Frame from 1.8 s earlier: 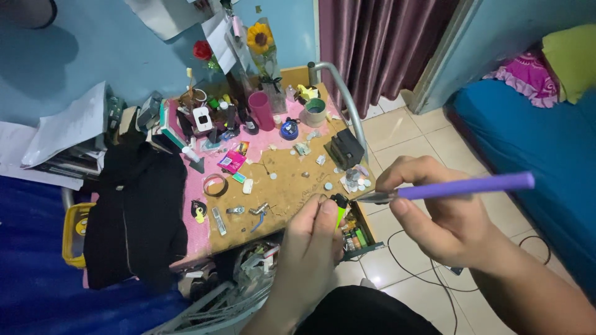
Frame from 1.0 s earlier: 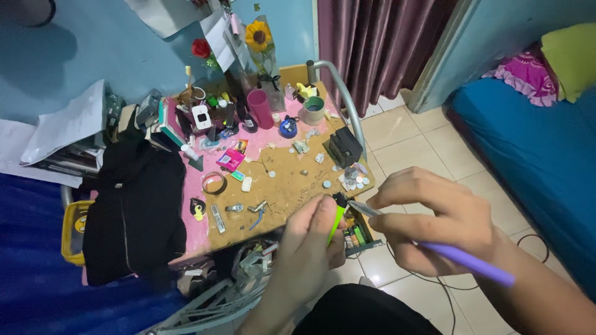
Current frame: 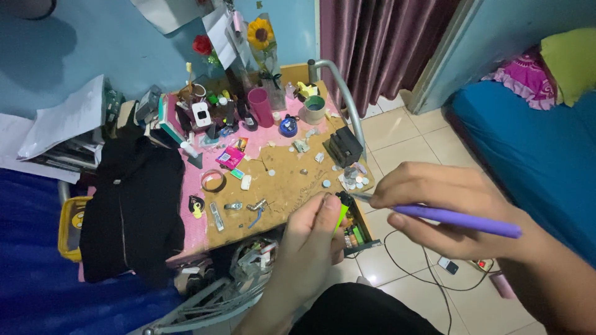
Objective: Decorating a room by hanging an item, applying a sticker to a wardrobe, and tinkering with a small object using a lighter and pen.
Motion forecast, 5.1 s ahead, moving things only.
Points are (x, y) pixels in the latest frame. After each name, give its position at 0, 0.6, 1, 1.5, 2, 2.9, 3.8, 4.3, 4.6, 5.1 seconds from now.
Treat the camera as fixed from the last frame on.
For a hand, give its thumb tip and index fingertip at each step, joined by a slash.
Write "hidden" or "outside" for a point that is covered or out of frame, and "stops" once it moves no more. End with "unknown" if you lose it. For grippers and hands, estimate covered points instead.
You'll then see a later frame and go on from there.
lime green lighter: (342, 213) (335, 213) (335, 210) (341, 207) (346, 210) (336, 206) (329, 196) (327, 199) (330, 204) (340, 199)
purple pen-shaped craft knife: (438, 215) (430, 226) (434, 230) (429, 223) (435, 186) (376, 150) (401, 221) (401, 215) (425, 219) (404, 210)
left hand: (332, 199)/(343, 224) (324, 194)/(338, 219) (323, 193)/(337, 218) (330, 194)/(344, 218) (338, 196)/(345, 222) (333, 187)/(339, 211) (318, 184)/(329, 205) (313, 182)/(330, 202) (318, 185)/(334, 206) (334, 198)/(334, 211)
right hand: (394, 221)/(384, 203) (391, 222)/(386, 205) (397, 221)/(389, 204) (392, 218)/(387, 204) (394, 190)/(393, 196) (371, 135)/(363, 165) (374, 215)/(367, 197) (384, 213)/(375, 197) (406, 214)/(394, 199) (366, 203)/(365, 195)

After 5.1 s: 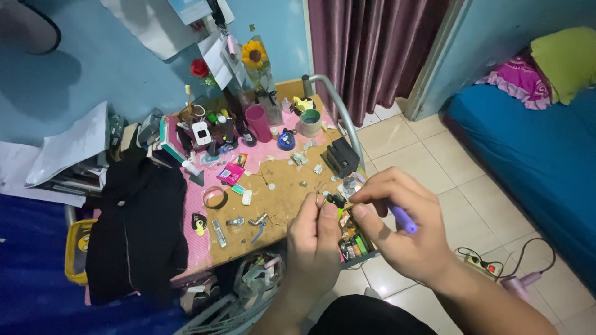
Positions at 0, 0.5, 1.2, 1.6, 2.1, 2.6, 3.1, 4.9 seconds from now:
lime green lighter: (336, 206) (328, 209) (289, 208) (271, 222) (303, 237) (311, 243) (270, 263) (240, 268)
purple pen-shaped craft knife: (397, 212) (386, 211) (364, 168) (342, 164) (355, 177) (358, 190) (326, 184) hidden
left hand: (330, 205)/(332, 217) (334, 206)/(329, 217) (282, 209)/(288, 222) (266, 221)/(275, 229) (289, 227)/(305, 239) (297, 228)/(315, 241) (255, 250)/(276, 260) (228, 269)/(242, 268)
right hand: (360, 208)/(359, 200) (352, 209)/(356, 205) (360, 158)/(359, 168) (334, 147)/(330, 155) (361, 148)/(364, 174) (370, 155)/(366, 185) (326, 191)/(314, 178) (192, 131)/(199, 132)

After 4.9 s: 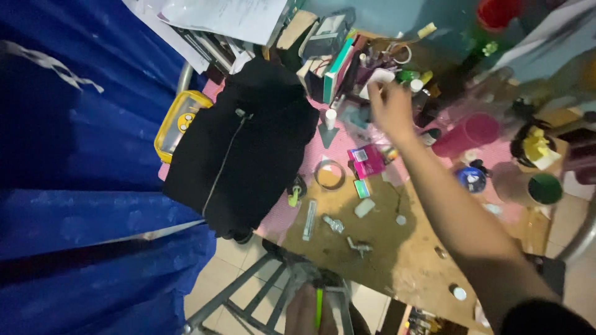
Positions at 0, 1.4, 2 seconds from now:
lime green lighter: (319, 304) outside outside
left hand: (305, 292)/(319, 305) outside outside
right hand: (372, 91)/(377, 96) outside outside

